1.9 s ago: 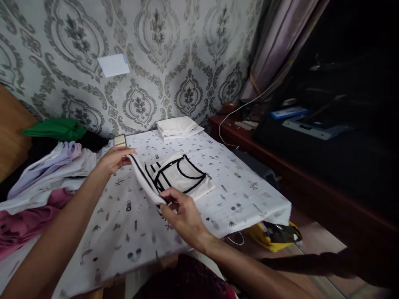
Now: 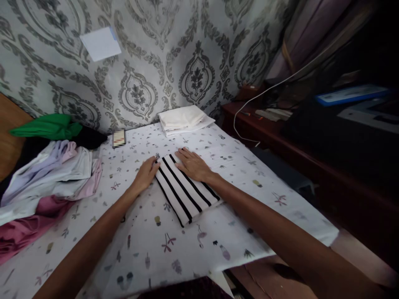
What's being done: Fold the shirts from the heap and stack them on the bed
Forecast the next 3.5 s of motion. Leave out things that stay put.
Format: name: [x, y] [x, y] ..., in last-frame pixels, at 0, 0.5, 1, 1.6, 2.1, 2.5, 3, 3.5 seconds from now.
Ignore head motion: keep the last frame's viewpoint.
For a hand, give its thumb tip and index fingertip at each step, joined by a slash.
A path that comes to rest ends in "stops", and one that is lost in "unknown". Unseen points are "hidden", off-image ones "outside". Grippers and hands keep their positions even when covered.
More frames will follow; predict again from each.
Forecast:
white shirt with black stripes: [186, 189] [185, 188] [183, 188] [188, 189] [175, 186] [179, 176] [183, 102] [180, 114]
left hand: [159, 164]/[159, 160] [159, 161]/[158, 162] [180, 227]/[184, 231] [177, 207]/[171, 207] [144, 189]/[149, 188] [158, 177]/[154, 168] [166, 103]/[163, 99] [166, 114]/[161, 110]
right hand: [175, 164]/[175, 153] [175, 164]/[175, 153] [175, 164]/[175, 152] [178, 157]/[172, 150] [194, 161]/[199, 157] [197, 154]/[197, 152] [202, 98]/[201, 95] [199, 110]/[199, 106]

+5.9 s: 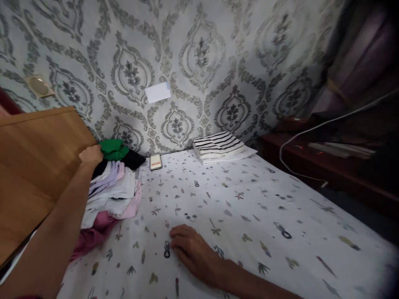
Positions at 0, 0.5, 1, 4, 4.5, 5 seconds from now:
black T-shirt: [99, 169] [85, 176] hidden [209, 243] [198, 223] [201, 221]
right hand: [176, 246]/[170, 250] [175, 246]/[169, 250] [175, 246]/[169, 252] [254, 146]/[247, 142] [245, 184]/[236, 177] [231, 161]/[231, 160]

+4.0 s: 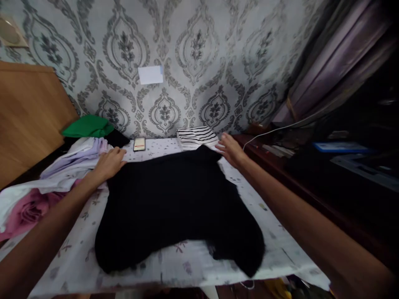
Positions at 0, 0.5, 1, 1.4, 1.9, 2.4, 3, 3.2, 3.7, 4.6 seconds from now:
black T-shirt: [175, 203] [170, 194] [172, 194] [172, 188] [169, 185] [173, 209] [184, 208] [193, 205] [188, 202] [181, 197]
left hand: [127, 160]/[127, 157] [126, 177]/[127, 173] [119, 164]/[121, 166] [133, 160]/[134, 161] [123, 227]/[137, 219] [145, 207]/[143, 207] [210, 156]/[213, 156] [219, 153]/[223, 152] [168, 171]/[172, 163] [142, 161]/[139, 156]
right hand: [222, 136]/[218, 133] [212, 168]/[206, 162] [205, 149]/[205, 148] [206, 149]/[204, 146] [229, 212]/[234, 215] [257, 243]/[261, 253] [242, 196]/[244, 198] [255, 197]/[260, 201] [216, 214]/[208, 208] [199, 245]/[187, 234]

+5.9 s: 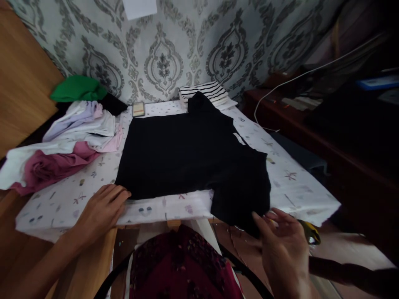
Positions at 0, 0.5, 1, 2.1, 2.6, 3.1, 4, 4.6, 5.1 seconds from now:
black T-shirt: [190, 158] [192, 156] [190, 156] [188, 163] [187, 158] [182, 162] [190, 171] [190, 166] [190, 165]
left hand: [121, 199]/[131, 197] [142, 184]/[143, 181] [138, 168]/[132, 155] [146, 119]/[150, 116] [143, 120]/[145, 120] [139, 131]/[144, 132] [151, 130]/[149, 124] [198, 136]/[199, 133] [190, 132]/[194, 133]

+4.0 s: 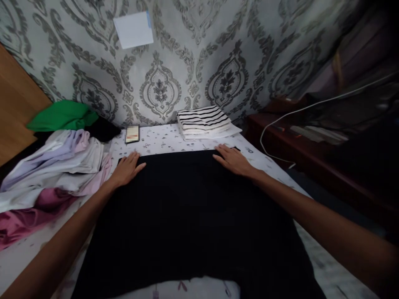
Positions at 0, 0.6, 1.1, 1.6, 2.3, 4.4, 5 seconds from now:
black T-shirt: [190, 216] [191, 219] [191, 218] [189, 215] [179, 220] [178, 194] [171, 189]
left hand: [144, 162]/[141, 154] [200, 179]/[200, 173] [190, 172]/[195, 172] [197, 177]/[201, 176] [218, 193]/[224, 181] [154, 191]/[151, 179] [219, 165]/[219, 165]
right hand: [213, 155]/[211, 149] [234, 166]/[229, 164] [240, 182]/[231, 173] [242, 187]/[231, 187] [252, 217]/[241, 213] [287, 222]/[280, 201] [294, 213]/[281, 195]

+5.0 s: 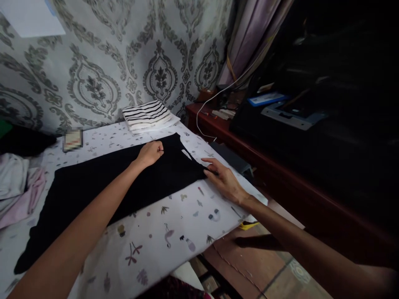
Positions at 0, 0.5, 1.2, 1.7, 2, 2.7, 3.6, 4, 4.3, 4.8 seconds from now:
black T-shirt: [115, 183] [118, 185] [118, 183] [110, 181] [112, 187] [131, 179] [118, 185] [119, 186] [123, 185] [126, 183]
left hand: [161, 151]/[161, 151] [156, 148]/[157, 146] [180, 167]/[181, 158] [181, 169]/[183, 159] [180, 178]/[181, 165] [114, 223]/[117, 197] [43, 227]/[44, 217] [45, 225]/[50, 211] [49, 225]/[54, 214] [56, 218]/[59, 213]
right hand: [205, 170]/[199, 161] [203, 169]/[200, 159] [192, 190]/[184, 178] [202, 171]/[200, 171] [206, 173]/[205, 172] [166, 175]/[164, 162] [145, 185]/[145, 184] [149, 182]/[145, 180] [175, 154]/[174, 151] [177, 153]/[178, 151]

